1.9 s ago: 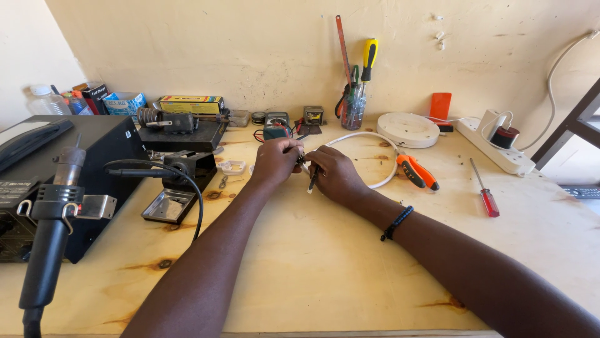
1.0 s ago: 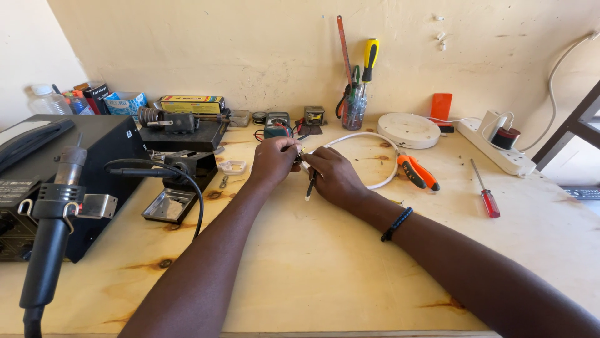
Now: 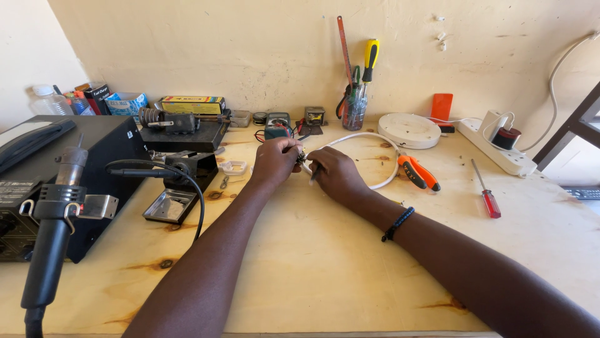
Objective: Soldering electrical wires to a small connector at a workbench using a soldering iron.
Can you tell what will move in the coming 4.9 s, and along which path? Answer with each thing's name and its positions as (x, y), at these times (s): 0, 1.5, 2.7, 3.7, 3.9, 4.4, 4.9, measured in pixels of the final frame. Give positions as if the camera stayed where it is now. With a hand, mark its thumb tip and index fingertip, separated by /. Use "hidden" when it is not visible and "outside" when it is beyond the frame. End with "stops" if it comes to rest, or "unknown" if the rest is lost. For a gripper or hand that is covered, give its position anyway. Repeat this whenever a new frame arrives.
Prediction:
thin black tool with white tip: (315, 174) (312, 185) (314, 182) (312, 182) (311, 182) (311, 181) (313, 186)
left hand: (299, 149)/(304, 144) (307, 157)/(312, 155) (302, 153)/(307, 149) (303, 154)/(309, 150) (300, 152)/(307, 147) (306, 152)/(312, 149) (305, 152)/(312, 149)

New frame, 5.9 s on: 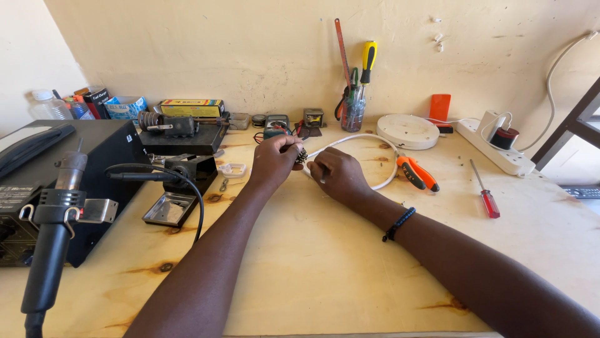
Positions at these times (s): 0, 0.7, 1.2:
thin black tool with white tip: (323, 176) (328, 180) (357, 148)
left hand: (302, 148)/(306, 141) (305, 147)/(304, 135) (304, 166)/(308, 155)
right hand: (312, 163)/(318, 169) (318, 162)/(312, 164) (354, 146)/(344, 140)

